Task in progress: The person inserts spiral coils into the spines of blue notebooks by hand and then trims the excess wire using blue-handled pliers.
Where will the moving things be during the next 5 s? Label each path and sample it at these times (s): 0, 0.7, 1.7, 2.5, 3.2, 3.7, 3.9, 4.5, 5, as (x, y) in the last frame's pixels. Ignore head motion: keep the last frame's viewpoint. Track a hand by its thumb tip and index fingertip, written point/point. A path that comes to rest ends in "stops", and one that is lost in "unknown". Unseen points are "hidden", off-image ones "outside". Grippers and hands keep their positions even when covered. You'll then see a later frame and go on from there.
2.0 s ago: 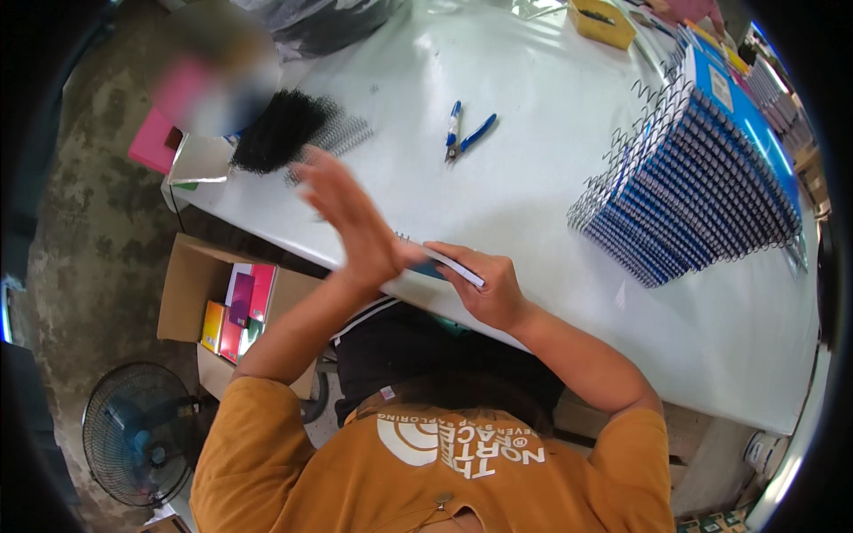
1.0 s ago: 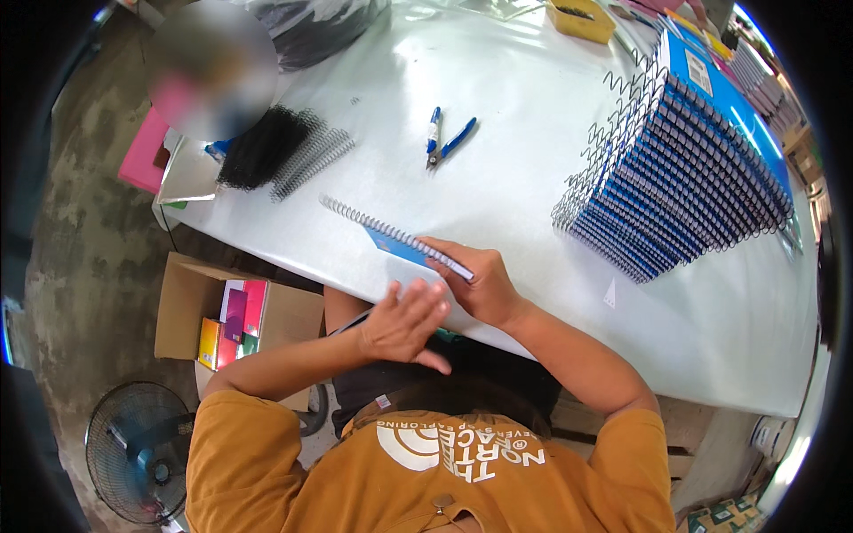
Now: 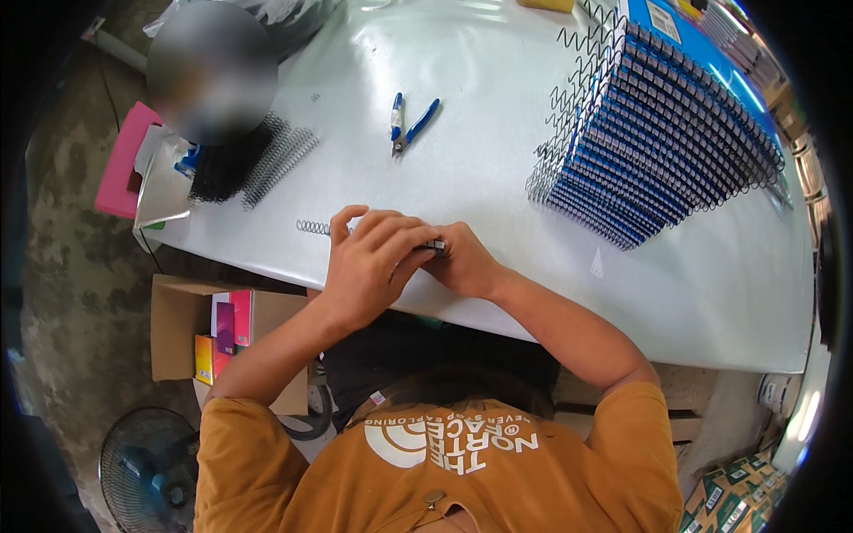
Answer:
blue spiral notebook: (429, 249) (428, 244) (437, 212) (472, 247) (729, 89) (691, 63) (691, 63) (681, 72) (581, 44)
black spiral coil: (317, 228) (321, 227) (441, 181) (478, 215) (718, 67) (687, 42) (687, 42) hidden hidden
stack of blue spiral notebooks: (656, 133) (656, 133) (656, 133) (656, 133) (656, 133) (656, 133) (656, 133) (649, 131) (560, 108)
left hand: (423, 263)/(424, 225) (429, 253)/(431, 237) (341, 272)/(373, 262) (331, 298)/(343, 274) (721, 98)/(719, 44) outside (510, 67)/(531, 93) (507, 143)/(543, 156) (379, 156)/(421, 118)
right hand: (412, 257)/(402, 248) (415, 253)/(407, 247) (490, 216)/(488, 194) (522, 250)/(518, 230) (802, 173)/(787, 139) (785, 189)/(769, 158) (711, 212)/(687, 192) (654, 209)/(639, 190) (623, 199)/(624, 172)

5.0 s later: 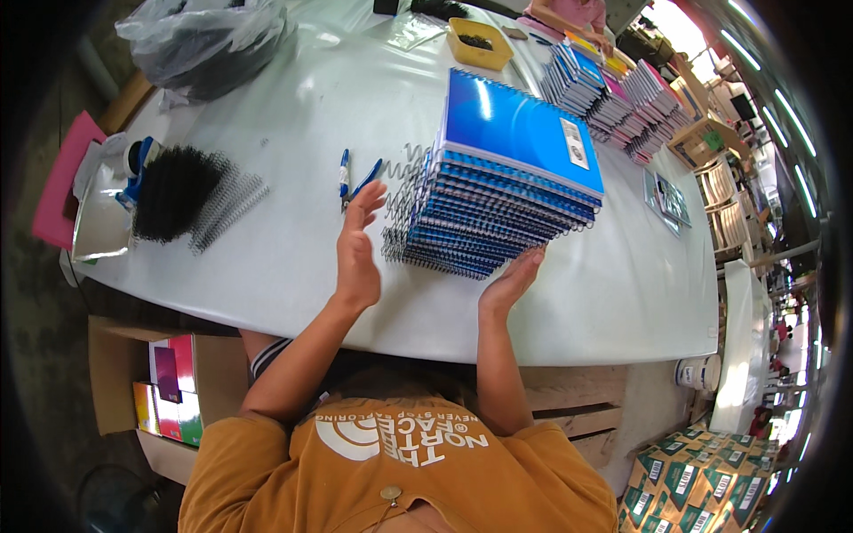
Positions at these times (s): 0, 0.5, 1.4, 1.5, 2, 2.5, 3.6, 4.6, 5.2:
blue spiral notebook: (520, 131) (527, 126) (559, 114) (559, 114) hidden hidden hidden hidden hidden
blue-handled pliers: (353, 183) (353, 183) (321, 249) (341, 267) (405, 293) (409, 287) (405, 288) (409, 291) (413, 280)
left hand: (360, 226)/(379, 184) (398, 198)/(402, 219) (334, 258)/(321, 239) (347, 264)/(354, 260) (398, 270)/(426, 279) (401, 266)/(429, 280) (393, 263)/(427, 284) (397, 261)/(429, 287) (396, 255)/(437, 275)
right hand: (536, 251)/(535, 227) (506, 244)/(534, 227) (508, 274)/(512, 255) (505, 280)/(509, 255) (356, 260)/(349, 242) (393, 244)/(395, 226) (402, 236)/(397, 235) (405, 227)/(397, 229) (408, 224)/(402, 223)

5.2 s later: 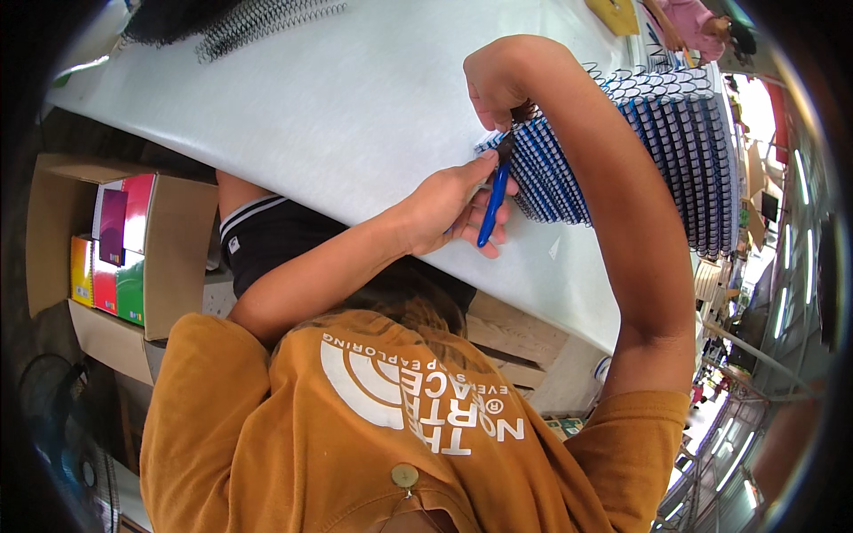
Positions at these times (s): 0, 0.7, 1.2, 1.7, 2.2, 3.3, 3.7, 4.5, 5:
blue-handled pliers: (494, 189) (495, 186) (505, 182) (510, 181) (513, 182) (528, 177) (536, 171) (557, 167) (572, 173)
bunch of black wire offcuts: hidden (521, 107) (537, 100) (542, 98) (556, 87) (577, 77) (576, 79) (600, 69) (638, 70)
left hand: (487, 153)/(517, 195) (492, 147)/(518, 192) (499, 139)/(526, 183) (509, 143)/(530, 189) (503, 146)/(540, 194) (531, 131)/(555, 182) (535, 131)/(561, 186) (557, 120)/(586, 177) (571, 122)/(595, 188)
right hand: (512, 125)/(500, 121) (510, 120)/(494, 114) (519, 116)/(517, 108) (521, 110)/(522, 108) (536, 101)/(532, 99) (564, 100)/(534, 98) (579, 108)/(552, 101) (592, 102)/(564, 93) (619, 101)/(602, 86)

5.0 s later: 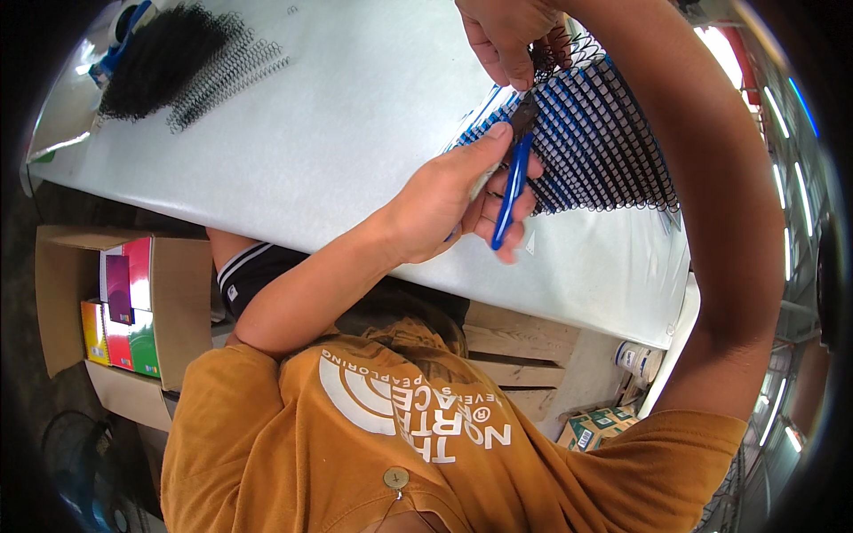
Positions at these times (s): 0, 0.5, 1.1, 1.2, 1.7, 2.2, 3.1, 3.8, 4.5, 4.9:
blue-handled pliers: (508, 168) (518, 167) (520, 161) (522, 157) (526, 167) (534, 161) (552, 158) (558, 139) (301, 144) (301, 144)
bunch of black wire offcuts: (546, 51) (547, 51) (552, 50) (551, 50) (509, 32) (501, 28) (513, 21) (506, 2) (349, 44) (322, 151)
left hand: (493, 121)/(535, 176) (507, 117)/(553, 169) (512, 109)/(560, 164) (513, 103)/(562, 160) (518, 110)/(562, 173) (526, 105)/(574, 167) (544, 97)/(601, 165) (538, 81)/(614, 148) (288, 114)/(315, 100) (302, 134)/(326, 119)
right hand: (531, 87)/(521, 77) (533, 77)/(512, 73) (543, 68)/(544, 67) (546, 69)/(546, 66) (539, 71)/(526, 59) (532, 69)/(515, 50) (511, 40)/(513, 37) (501, 13)/(501, 12) (309, 58)/(318, 46) (329, 146)/(352, 83)

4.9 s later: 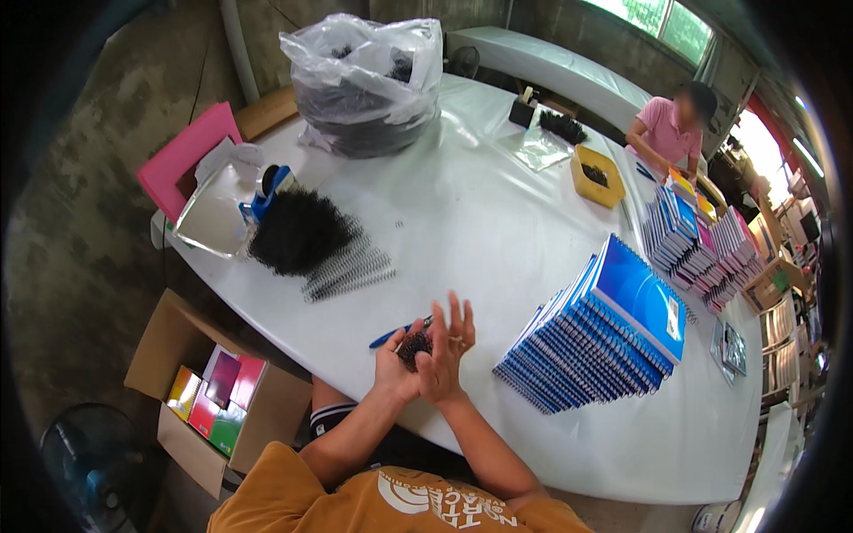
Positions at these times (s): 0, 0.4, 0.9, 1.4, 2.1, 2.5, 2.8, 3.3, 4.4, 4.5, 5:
blue-handled pliers: (397, 336) (397, 336) (414, 333) (534, 376) (532, 373) (531, 370) (530, 366) (533, 373) (522, 374) (530, 344) (527, 352)
bunch of black wire offcuts: (414, 350) (376, 58) hidden hidden hidden hidden hidden hidden hidden hidden hidden
left hand: (403, 331)/(421, 324) (346, 64)/(383, 66) (422, 348)/(406, 316) (516, 345)/(570, 359) (522, 328)/(574, 372) (527, 336)/(561, 370) (503, 320)/(563, 366) (530, 342)/(561, 366) (525, 340)/(544, 363) (540, 358)/(525, 351) (532, 356)/(528, 360)
right hand: (417, 352)/(438, 308) (423, 363)/(456, 317) (461, 417)/(471, 402) (617, 317)/(618, 308) (605, 330)/(620, 313) (607, 326)/(622, 311) (605, 326)/(620, 310) (600, 336)/(624, 312) (584, 341)/(617, 298) (584, 341)/(620, 296) (591, 347)/(614, 295)

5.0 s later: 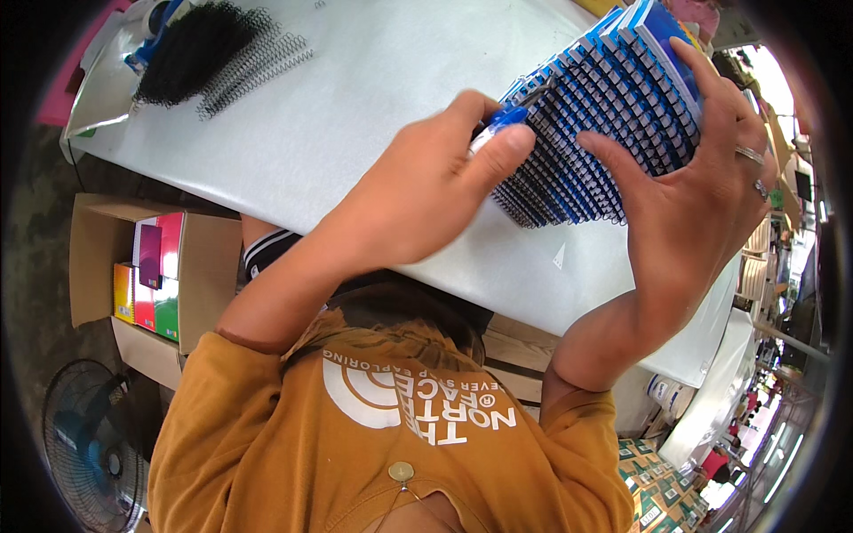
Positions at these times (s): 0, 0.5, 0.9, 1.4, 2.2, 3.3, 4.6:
blue-handled pliers: (507, 120) (497, 162) (491, 161) (488, 165) (477, 148) (469, 152) (445, 196)
left hand: (518, 122)/(506, 139) (485, 97)/(546, 160) (500, 119)/(523, 152) (490, 127)/(503, 158) (484, 142)/(486, 170) (469, 153)/(478, 173) (441, 148)/(483, 191)
right hand: (611, 132)/(668, 50) (614, 134)/(672, 50) (603, 145)/(665, 50) (592, 153)/(661, 48) (583, 153)/(655, 49) (584, 151)/(654, 52) (591, 151)/(669, 58)

